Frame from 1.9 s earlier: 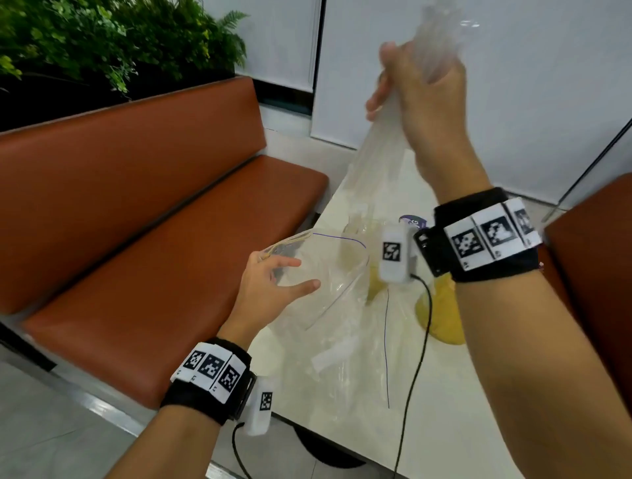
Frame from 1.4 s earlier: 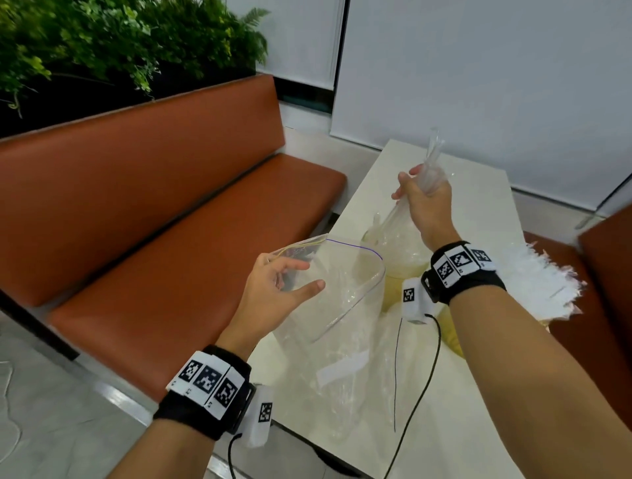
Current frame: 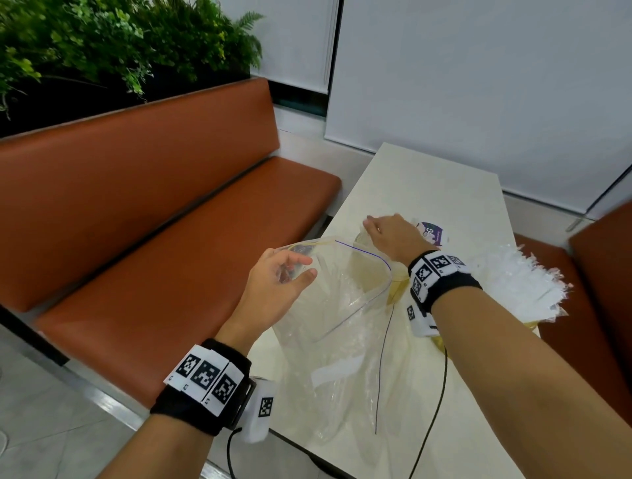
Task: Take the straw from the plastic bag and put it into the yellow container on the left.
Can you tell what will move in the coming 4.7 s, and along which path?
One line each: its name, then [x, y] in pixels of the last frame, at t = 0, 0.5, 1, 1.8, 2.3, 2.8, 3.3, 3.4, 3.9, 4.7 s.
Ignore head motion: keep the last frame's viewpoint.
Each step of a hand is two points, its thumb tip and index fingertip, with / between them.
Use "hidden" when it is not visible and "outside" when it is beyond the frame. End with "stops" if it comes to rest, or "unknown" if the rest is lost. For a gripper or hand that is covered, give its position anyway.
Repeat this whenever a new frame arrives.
clear zip bag with white label: [331, 331] [339, 329] [338, 337] [337, 339] [333, 329] [329, 328] [335, 329] [336, 331] [341, 334] [339, 345]
bunch of clear straws: hidden hidden [323, 330] [335, 261] [442, 132] [400, 209] [378, 244] hidden hidden hidden
left hand: [314, 270]/[313, 262] [308, 260]/[323, 243] [302, 261]/[319, 247] [295, 264]/[312, 248] [281, 265]/[299, 255] [286, 261]/[295, 251] [299, 258]/[307, 247] [300, 259]/[309, 248] [302, 268]/[321, 249] [292, 256]/[312, 251]
right hand: [370, 219]/[374, 228] [338, 277]/[355, 260] [320, 327]/[311, 302] [324, 210]/[320, 221] [490, 44]/[466, 59] [403, 168]/[406, 176] [379, 208]/[378, 213] [378, 214]/[379, 229] [337, 308]/[334, 276] [318, 293]/[327, 295]

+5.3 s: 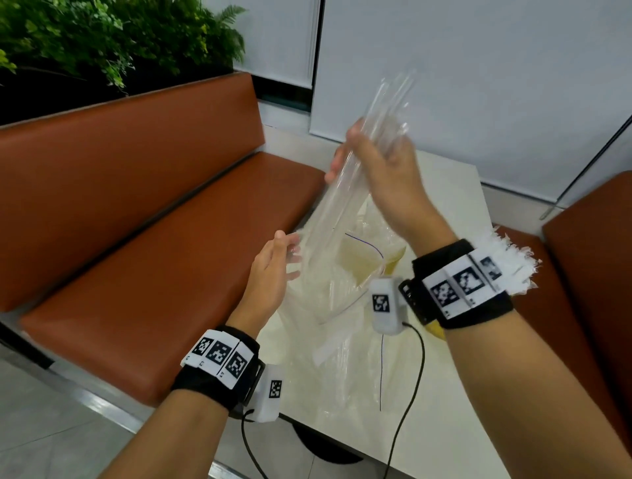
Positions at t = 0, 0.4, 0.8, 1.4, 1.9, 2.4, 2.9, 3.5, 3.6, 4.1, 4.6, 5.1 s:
clear zip bag with white label: [331, 316] [319, 310] [319, 306] [324, 305] [324, 303] [327, 306] [336, 308] [341, 321] [341, 321] [338, 320] [328, 312] [327, 310]
bunch of clear straws: [354, 178] [414, 136] [398, 175] [383, 203] [376, 209] hidden hidden hidden hidden hidden hidden hidden
bunch of clear straws: hidden hidden hidden hidden hidden hidden hidden hidden [343, 330] [336, 246] [416, 128] [384, 193]
left hand: [278, 230]/[304, 234] [268, 230]/[289, 236] [269, 225]/[290, 230] [276, 222]/[297, 227] [279, 221]/[299, 224] [291, 225]/[305, 228] [305, 245]/[315, 227] [302, 262]/[320, 233] [302, 258]/[315, 232] [299, 258]/[311, 237] [283, 251]/[301, 235] [283, 246]/[299, 232]
right hand: [354, 130]/[344, 145] [414, 102]/[415, 104] [391, 158]/[399, 144] [370, 182]/[375, 183] [388, 158]/[390, 148] [369, 187]/[374, 180] [341, 217]/[350, 238] [336, 292]/[346, 282] [336, 284]/[346, 273] [339, 201]/[335, 188] [443, 82]/[453, 55] [392, 159]/[395, 146]

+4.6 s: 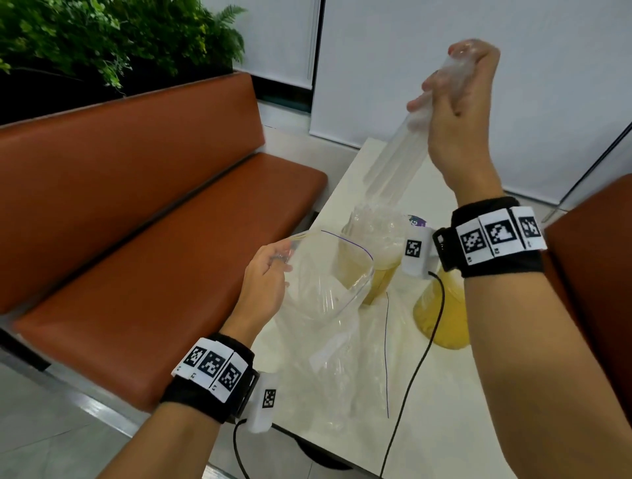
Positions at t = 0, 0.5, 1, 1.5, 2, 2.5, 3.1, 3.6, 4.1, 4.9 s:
clear zip bag with white label: [324, 321] [323, 319] [324, 317] [328, 320] [326, 317] [337, 328] [339, 344] [343, 335] [335, 326] [341, 326]
bunch of clear straws: [415, 133] [382, 198] [381, 201] [370, 215] hidden hidden hidden hidden hidden hidden
bunch of clear straws: hidden hidden hidden hidden hidden hidden [342, 343] [358, 256] [401, 158] [395, 194]
left hand: [278, 258]/[297, 241] [278, 252]/[295, 238] [280, 250]/[297, 237] [285, 247]/[302, 235] [284, 254]/[300, 236] [296, 264]/[320, 239] [337, 280]/[362, 264] [306, 280]/[323, 247] [290, 281]/[306, 244] [295, 277]/[311, 245]
right hand: [444, 85]/[453, 56] [391, 163]/[394, 150] [396, 164]/[380, 185] [386, 180]/[388, 144] [368, 201]/[372, 190] [331, 268]/[343, 271] [348, 312]/[344, 314] [343, 227]/[342, 235] [398, 126]/[399, 129] [393, 170]/[392, 165]

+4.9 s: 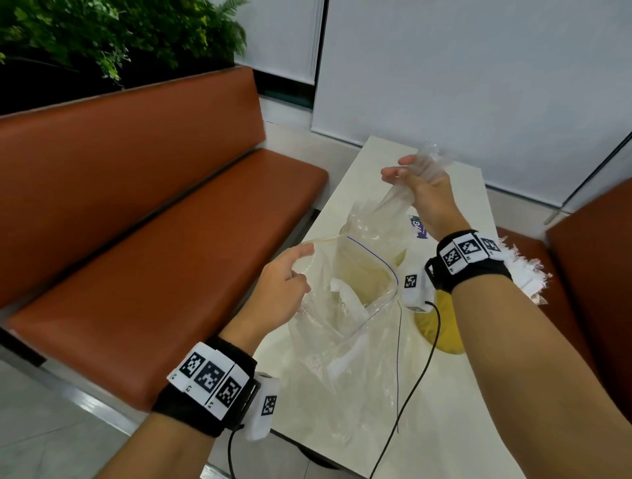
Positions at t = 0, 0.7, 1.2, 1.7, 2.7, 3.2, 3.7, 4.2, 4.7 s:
clear zip bag with white label: [343, 331] [345, 333] [346, 333] [343, 331] [336, 349] [315, 333] [320, 323] [326, 324] [334, 325]
bunch of clear straws: [400, 196] [386, 216] [369, 233] hidden hidden hidden hidden hidden hidden
bunch of clear straws: hidden hidden hidden hidden [347, 284] [413, 175] [402, 192] [390, 217] hidden
left hand: [296, 280]/[313, 247] [301, 280]/[318, 249] [302, 280]/[320, 250] [306, 304]/[326, 248] [292, 292]/[308, 262] [263, 293]/[287, 262] [269, 283]/[298, 246] [279, 276]/[305, 246] [293, 269]/[315, 246]
right hand: [399, 171]/[398, 166] [372, 207]/[373, 194] [374, 218]/[369, 210] [371, 206]/[370, 199] [326, 245]/[335, 266] [418, 125]/[416, 137] [409, 156]/[397, 153] [389, 165]/[389, 138] [380, 209]/[392, 195]

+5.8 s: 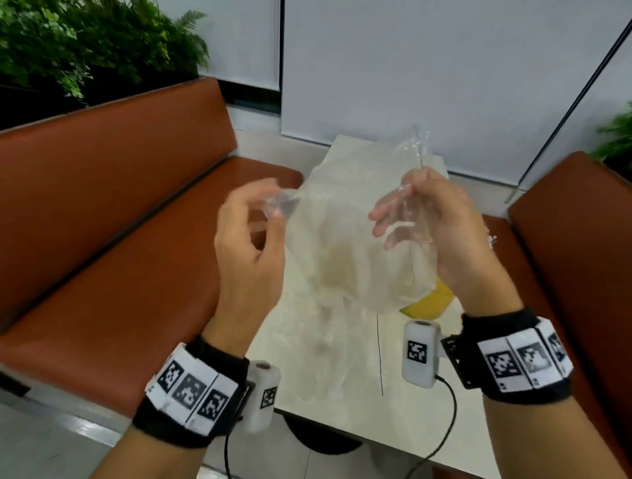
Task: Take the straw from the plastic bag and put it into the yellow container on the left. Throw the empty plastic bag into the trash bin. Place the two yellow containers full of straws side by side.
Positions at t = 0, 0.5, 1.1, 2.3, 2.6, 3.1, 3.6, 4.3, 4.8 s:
clear zip bag with white label: [360, 227] [340, 289] [326, 346] [376, 336] [357, 325] [332, 317] hidden hidden [215, 362]
clear zip bag: [331, 346] [331, 346] [331, 364] [388, 365] [372, 344] [339, 335] hidden hidden [215, 363]
left hand: [279, 210]/[274, 188] [271, 273]/[274, 287] [272, 343]/[286, 326] [350, 349]/[341, 329] [340, 315]/[341, 304] [301, 317]/[315, 304] unknown
right hand: [412, 177]/[408, 196] [414, 248]/[416, 259] [368, 359]/[383, 327] [413, 321]/[396, 322] [352, 365]/[344, 273] [363, 333]/[369, 310] unknown

